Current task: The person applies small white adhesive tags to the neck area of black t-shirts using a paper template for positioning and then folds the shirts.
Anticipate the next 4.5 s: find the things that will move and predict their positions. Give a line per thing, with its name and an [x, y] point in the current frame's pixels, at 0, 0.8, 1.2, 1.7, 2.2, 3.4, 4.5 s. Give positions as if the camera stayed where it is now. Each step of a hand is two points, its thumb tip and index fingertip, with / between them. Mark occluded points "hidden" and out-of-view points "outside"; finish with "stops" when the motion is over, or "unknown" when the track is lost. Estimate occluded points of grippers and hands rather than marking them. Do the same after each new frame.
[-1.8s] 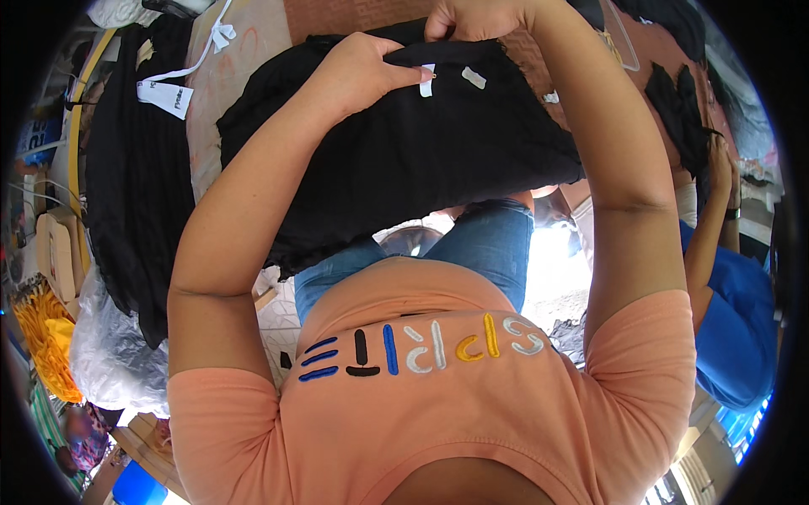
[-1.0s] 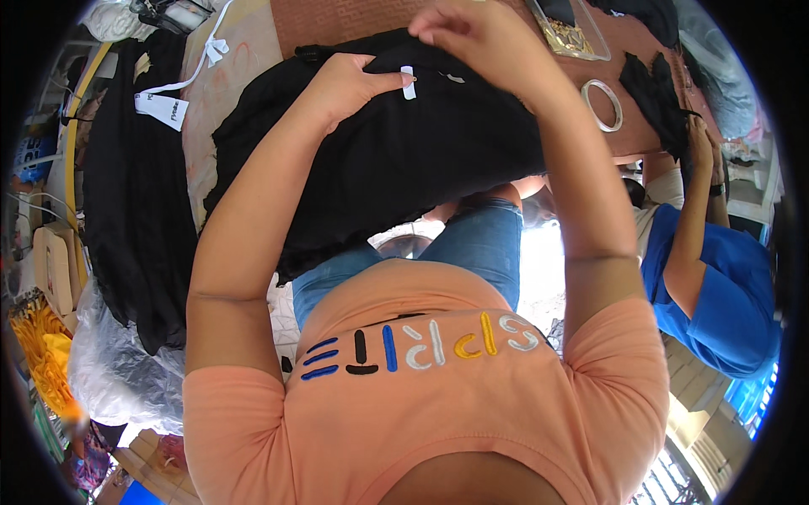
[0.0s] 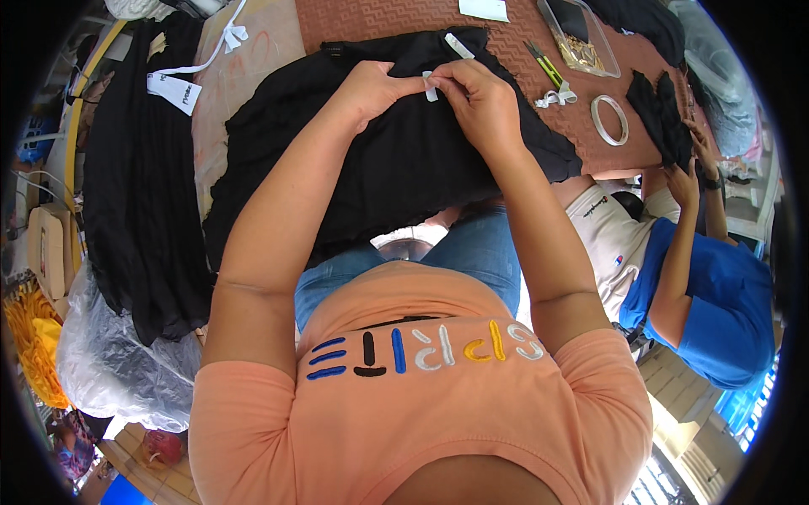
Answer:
sewing needle with black thread: [430, 78] hidden hidden [465, 95] [427, 29] hidden hidden
left hand: [436, 84]/[394, 73] [439, 83]/[387, 71] [430, 81]/[396, 74] [423, 84]/[398, 79] [432, 91]/[409, 89] [429, 87]/[412, 87] [434, 85]/[423, 84]
right hand: [437, 79]/[439, 76] [474, 65]/[467, 56] [487, 66]/[478, 53] [479, 100]/[469, 91] [440, 43]/[428, 28] [454, 73]/[447, 76] [451, 44]/[441, 36]

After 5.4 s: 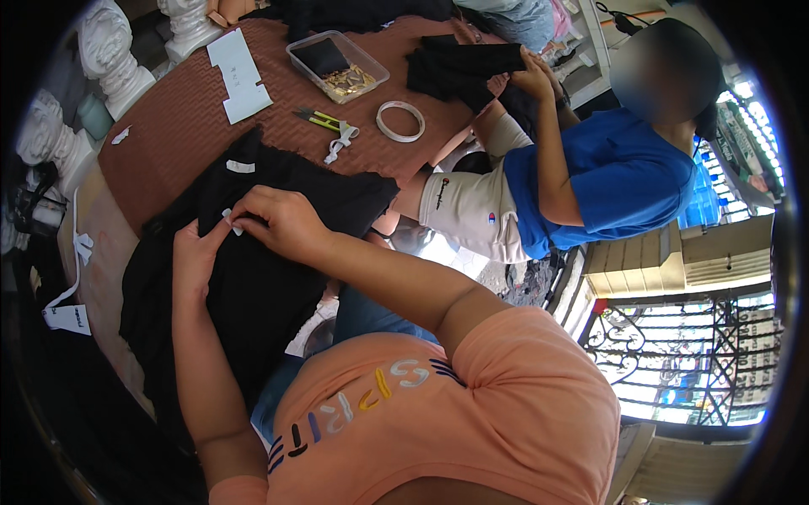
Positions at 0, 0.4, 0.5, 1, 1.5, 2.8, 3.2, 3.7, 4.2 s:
left hand: [229, 217]/[231, 216] [230, 216]/[233, 215] [233, 216]/[235, 215] [241, 210]/[234, 211] [244, 211]/[228, 214] [242, 216]/[234, 211] [231, 225]/[230, 209] [237, 218]/[230, 206] [238, 218]/[233, 213]
right hand: [240, 228]/[239, 217] [241, 225]/[238, 218] [243, 223]/[240, 217] [248, 191]/[247, 188] [257, 185]/[255, 177] [261, 212]/[253, 205] stops

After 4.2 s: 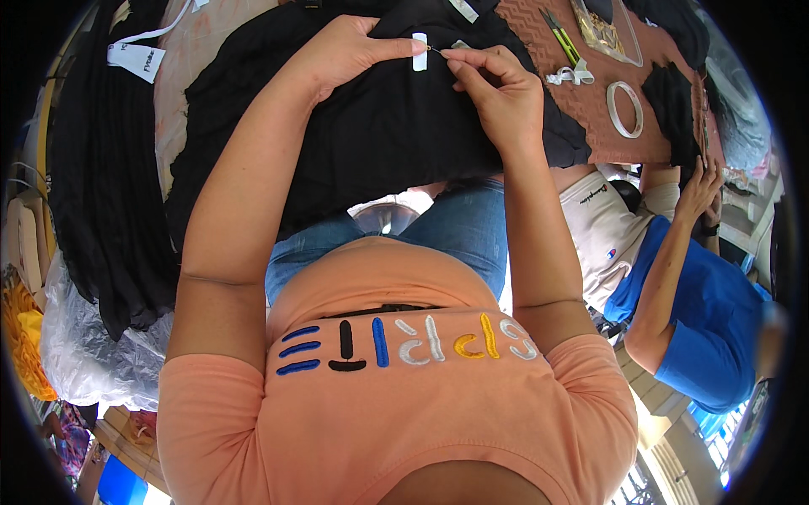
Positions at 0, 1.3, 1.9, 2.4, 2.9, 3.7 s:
sewing needle with black thread: [437, 52] [432, 36] [440, 42] [446, 46] [443, 52] hidden
left hand: [423, 52]/[413, 45] [433, 54]/[419, 45] [435, 48]/[391, 19] [435, 49]/[391, 19] unknown
right hand: [452, 64]/[448, 53] [446, 22]/[445, 16] [473, 11]/outside [471, 41]/[468, 40] [473, 49]/[460, 46] [487, 12]/[477, 1]

